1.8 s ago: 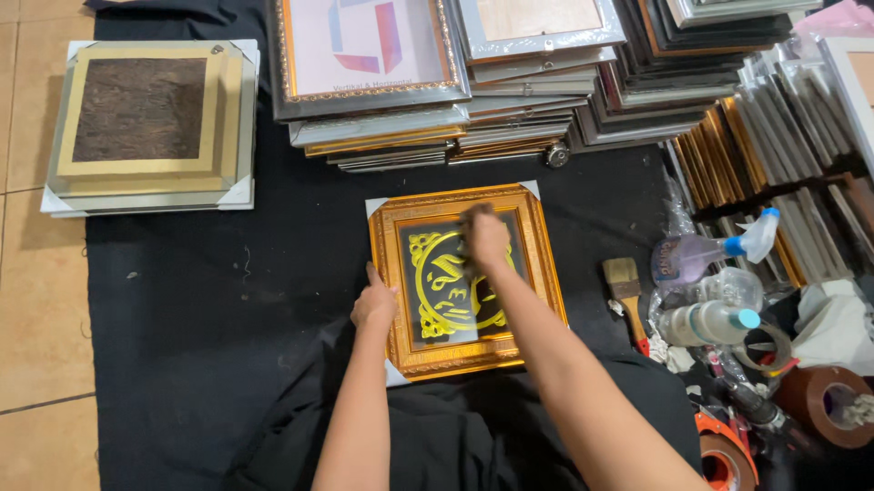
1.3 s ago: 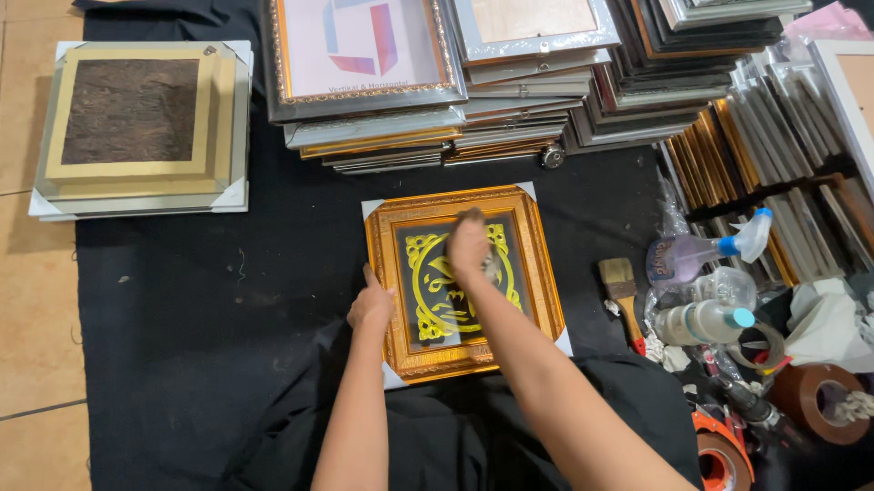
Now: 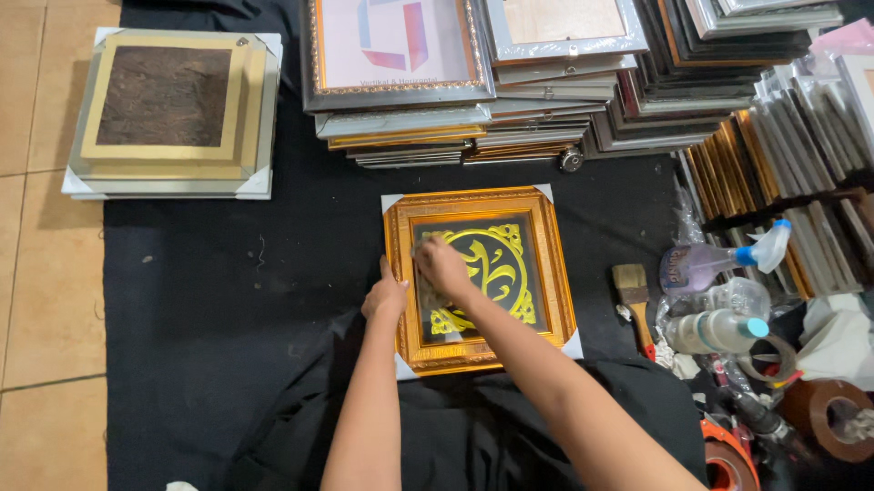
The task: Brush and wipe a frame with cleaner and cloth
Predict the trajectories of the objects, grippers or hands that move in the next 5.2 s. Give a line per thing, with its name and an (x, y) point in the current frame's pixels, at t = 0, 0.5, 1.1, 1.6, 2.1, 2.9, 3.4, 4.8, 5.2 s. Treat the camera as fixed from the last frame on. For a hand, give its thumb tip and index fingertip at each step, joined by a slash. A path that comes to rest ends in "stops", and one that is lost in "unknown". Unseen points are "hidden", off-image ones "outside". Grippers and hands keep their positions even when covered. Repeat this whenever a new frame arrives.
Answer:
small crumpled grey-brown cloth: (425, 252) (431, 308) (426, 266) (451, 335) (463, 335) (430, 285) (441, 215) (519, 287) (517, 257)
right hand: (414, 259)/(421, 258) (424, 310)/(428, 311) (420, 263)/(423, 263) (449, 347)/(446, 345) (453, 344)/(454, 342) (422, 291)/(425, 287) (435, 214)/(438, 218) (531, 244)/(537, 250) (527, 233)/(533, 231)

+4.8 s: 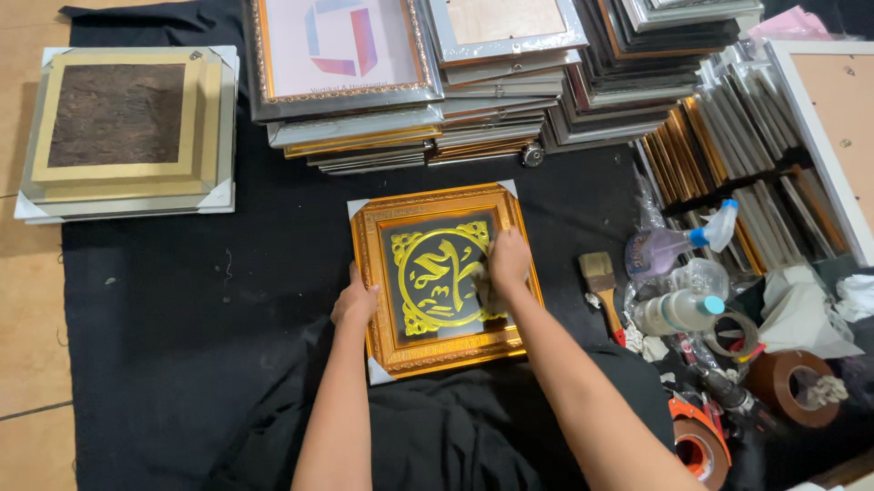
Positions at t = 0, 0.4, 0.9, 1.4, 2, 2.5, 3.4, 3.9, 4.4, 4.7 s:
small crumpled grey-brown cloth: (488, 281) (483, 252) (491, 337) (485, 252) (491, 326) (484, 242) (428, 224) (426, 244) (479, 256) (393, 271)
right hand: (496, 239)/(502, 243) (490, 227)/(496, 225) (504, 328)/(514, 309) (492, 228)/(495, 224) (511, 304)/(510, 300) (496, 214)/(499, 212) (421, 230)/(421, 229) (441, 236)/(439, 236) (482, 243)/(480, 240) (395, 270)/(396, 257)

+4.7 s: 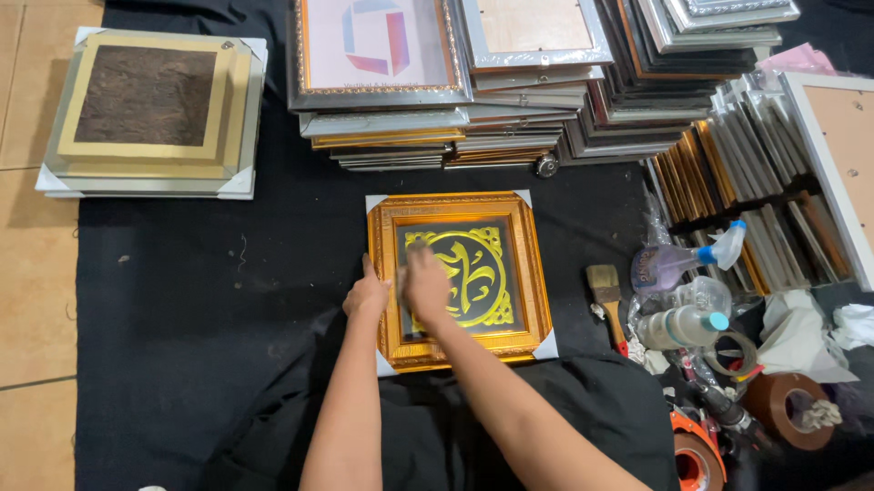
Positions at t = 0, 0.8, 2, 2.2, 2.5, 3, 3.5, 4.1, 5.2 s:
small crumpled grey-brown cloth: (408, 267) (403, 284) (413, 336) (407, 308) (408, 308) (489, 328) (520, 302) (505, 224) (503, 227)
right hand: (410, 266)/(412, 253) (411, 298)/(399, 279) (415, 343)/(418, 341) (411, 313)/(408, 310) (407, 311)/(406, 308) (490, 338)/(489, 338) (527, 303)/(526, 301) (510, 215)/(511, 211) (504, 226)/(508, 216)

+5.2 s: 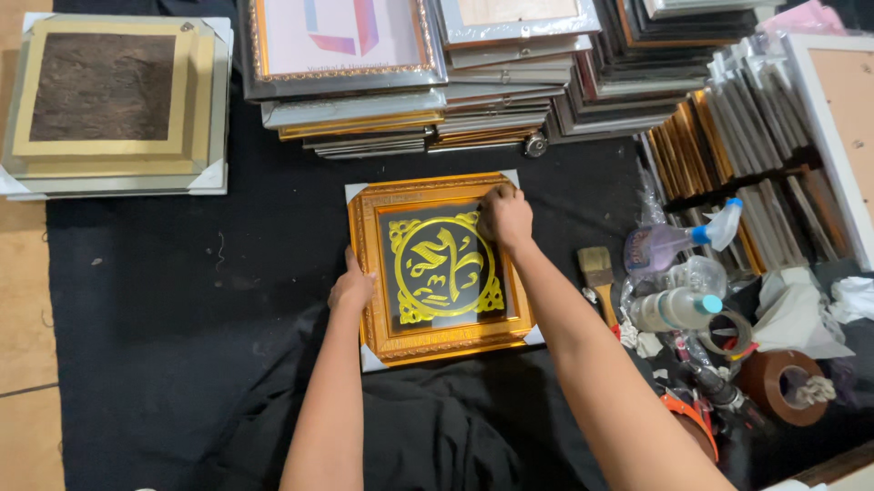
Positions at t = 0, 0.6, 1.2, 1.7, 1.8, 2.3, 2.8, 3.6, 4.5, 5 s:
small crumpled grey-brown cloth: (488, 213) (491, 292) (478, 238) (475, 293) (467, 260) (469, 263) (476, 273) (479, 324) (449, 306) (431, 223)
right hand: (489, 211)/(493, 201) (496, 289)/(496, 282) (480, 236)/(479, 232) (475, 281)/(476, 280) (467, 249)/(469, 248) (469, 257)/(467, 255) (478, 261)/(479, 264) (480, 315)/(484, 315) (449, 302)/(450, 302) (432, 217)/(430, 212)

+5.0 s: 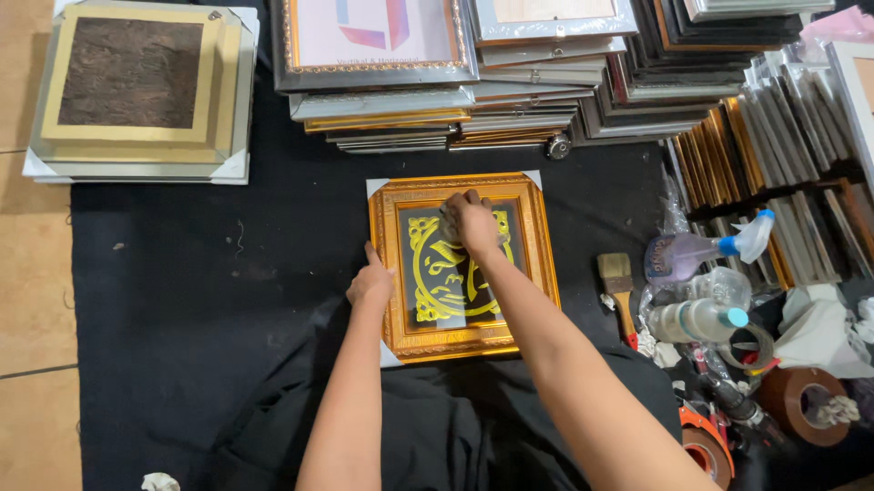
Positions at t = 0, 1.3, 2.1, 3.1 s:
small crumpled grey-brown cloth: (451, 220) (437, 313) (417, 284) (413, 321)
right hand: (452, 213)/(450, 208) (442, 314)/(436, 309) (420, 284)/(414, 282) (413, 316)/(413, 310)

